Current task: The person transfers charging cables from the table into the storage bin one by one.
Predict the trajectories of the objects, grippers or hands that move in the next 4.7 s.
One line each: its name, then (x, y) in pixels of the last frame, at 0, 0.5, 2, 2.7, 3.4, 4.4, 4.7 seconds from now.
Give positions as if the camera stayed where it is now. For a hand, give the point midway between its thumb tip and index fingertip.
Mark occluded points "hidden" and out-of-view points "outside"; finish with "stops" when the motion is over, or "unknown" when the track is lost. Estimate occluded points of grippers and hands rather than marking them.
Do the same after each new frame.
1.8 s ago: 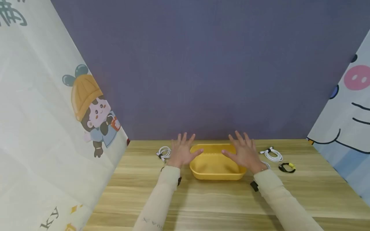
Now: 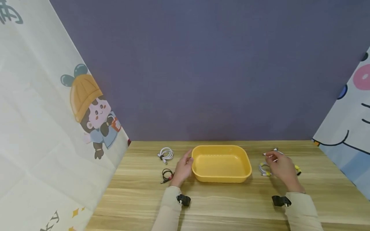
gray coiled cable with yellow ties: (265, 169) (265, 169) (265, 169) (264, 171) (264, 168) (263, 158) (261, 156)
right hand: (269, 158) (274, 162) (276, 172) (275, 173) (276, 169) (275, 161) (273, 159)

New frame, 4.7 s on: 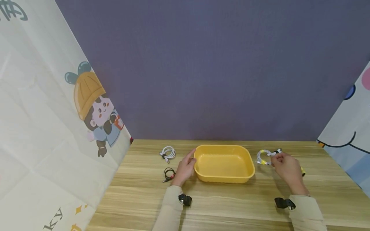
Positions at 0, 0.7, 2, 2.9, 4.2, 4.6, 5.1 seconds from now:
gray coiled cable with yellow ties: (265, 157) (258, 155) (245, 155) (241, 158) (238, 165) stops
right hand: (276, 160) (269, 156) (255, 155) (250, 158) (245, 164) stops

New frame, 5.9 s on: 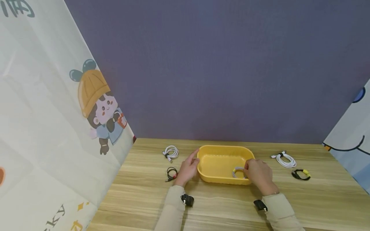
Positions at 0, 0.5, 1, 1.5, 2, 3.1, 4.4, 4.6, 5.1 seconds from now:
right hand: (248, 173) (247, 173) (248, 173) (249, 172) (250, 164) (273, 157) (281, 162) stops

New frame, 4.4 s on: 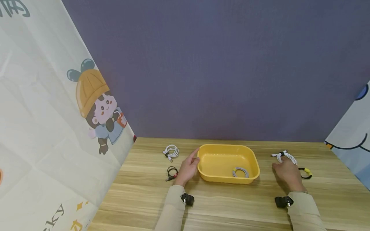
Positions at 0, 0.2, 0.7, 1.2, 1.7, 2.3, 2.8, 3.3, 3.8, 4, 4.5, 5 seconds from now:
white coiled cable with black strap: (286, 158) (284, 159) (281, 160) (277, 161) (276, 161) (275, 159) (273, 156) (271, 156) (269, 155) (268, 155) (265, 153) (260, 154)
right hand: (282, 161) (281, 162) (281, 164) (280, 167) (281, 166) (280, 161) (278, 159) (275, 158) (273, 157) (272, 156) (268, 156) (262, 156)

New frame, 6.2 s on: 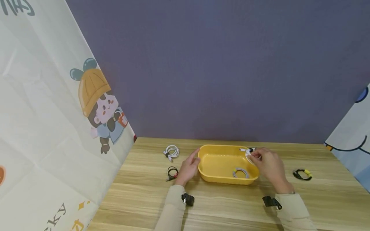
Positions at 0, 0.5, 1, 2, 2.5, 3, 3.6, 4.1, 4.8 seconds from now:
white coiled cable with black strap: (251, 155) (247, 156) (244, 157) (242, 160) (241, 160) (240, 161) (238, 161) (237, 162) (238, 157)
right hand: (254, 159) (250, 159) (247, 161) (244, 161) (242, 160) (241, 161) (240, 162) (237, 162) (238, 159)

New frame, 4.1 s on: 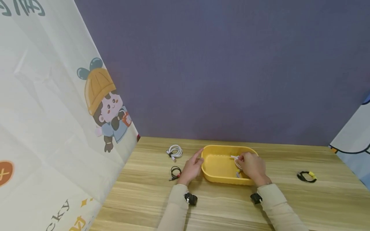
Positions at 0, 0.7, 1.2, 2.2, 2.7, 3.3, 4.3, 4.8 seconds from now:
right hand: (240, 163) (242, 159) (244, 160) (240, 160) (260, 151) (296, 154) unknown

